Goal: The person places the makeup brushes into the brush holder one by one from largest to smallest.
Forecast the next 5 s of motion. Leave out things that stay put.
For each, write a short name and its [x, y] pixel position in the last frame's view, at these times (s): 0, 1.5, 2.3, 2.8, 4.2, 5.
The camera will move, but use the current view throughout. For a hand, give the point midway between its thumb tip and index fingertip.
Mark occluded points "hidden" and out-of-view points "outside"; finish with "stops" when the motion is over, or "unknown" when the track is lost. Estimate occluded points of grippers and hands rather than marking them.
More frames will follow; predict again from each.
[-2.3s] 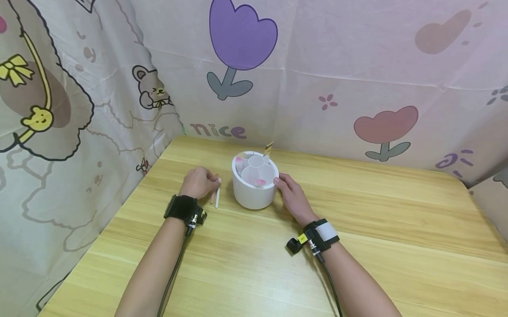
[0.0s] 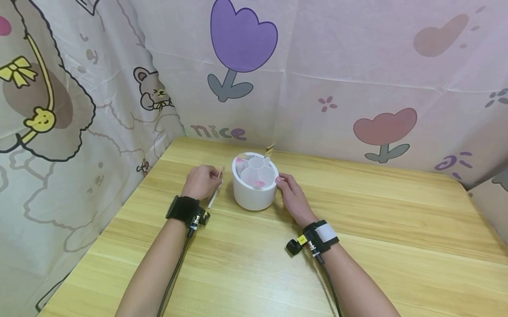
orange-bristled makeup brush: [218, 179] [219, 179] [219, 179] [219, 179] [220, 179] [216, 166]
left hand: [222, 179] [222, 180] [222, 179] [223, 180] [223, 180] [221, 161]

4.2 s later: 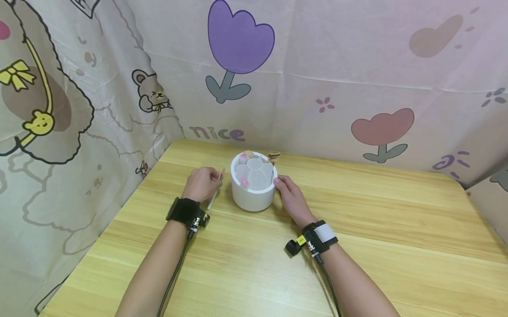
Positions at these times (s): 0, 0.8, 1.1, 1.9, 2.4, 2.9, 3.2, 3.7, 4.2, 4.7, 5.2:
orange-bristled makeup brush: [218, 180] [214, 167] [215, 156] [213, 144] [217, 144] [223, 146] [230, 149] [242, 154] [254, 162] [264, 169] [264, 170]
left hand: [222, 181] [219, 162] [218, 155] [215, 145] [219, 144] [227, 147] [232, 150] [245, 157] [256, 163] [266, 173] [266, 176]

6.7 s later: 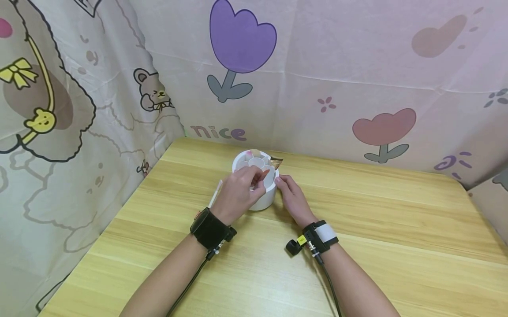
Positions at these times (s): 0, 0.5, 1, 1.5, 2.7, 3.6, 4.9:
orange-bristled makeup brush: [264, 175] [265, 178] [256, 189] stops
left hand: [265, 181] [265, 183] [258, 175] [230, 159] [223, 173] [226, 184] [227, 184]

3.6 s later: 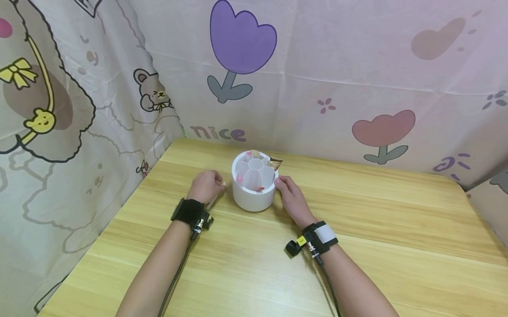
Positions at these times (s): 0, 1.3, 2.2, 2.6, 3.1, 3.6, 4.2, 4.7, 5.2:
thin white makeup brush: [221, 188] hidden hidden [222, 166] [226, 161] [229, 158] [231, 158] [234, 158] [236, 159]
left hand: [226, 185] [227, 185] [226, 176] [227, 166] [230, 159] [232, 158] [234, 157] [239, 158] [241, 159]

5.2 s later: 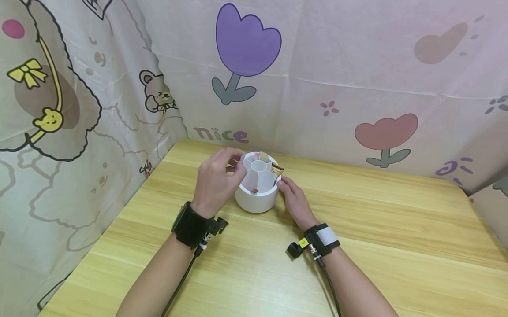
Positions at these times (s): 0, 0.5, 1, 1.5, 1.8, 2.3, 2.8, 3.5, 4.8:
thin white makeup brush: [242, 158] [251, 162] [257, 164] [265, 166] [267, 169] [267, 172] [267, 173] [268, 175] [273, 182]
left hand: [245, 160] [253, 164] [258, 165] [267, 171] [270, 173] [268, 176] [269, 178] [271, 179] [275, 185]

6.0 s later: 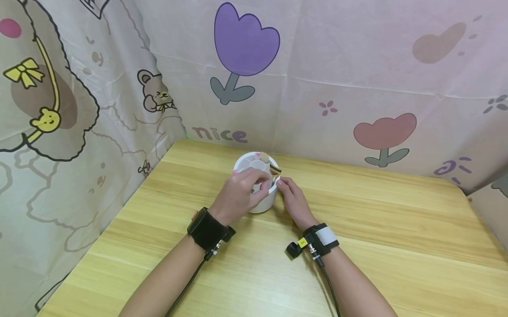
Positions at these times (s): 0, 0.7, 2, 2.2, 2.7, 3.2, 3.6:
left hand: [271, 183] [256, 166] [258, 172] stops

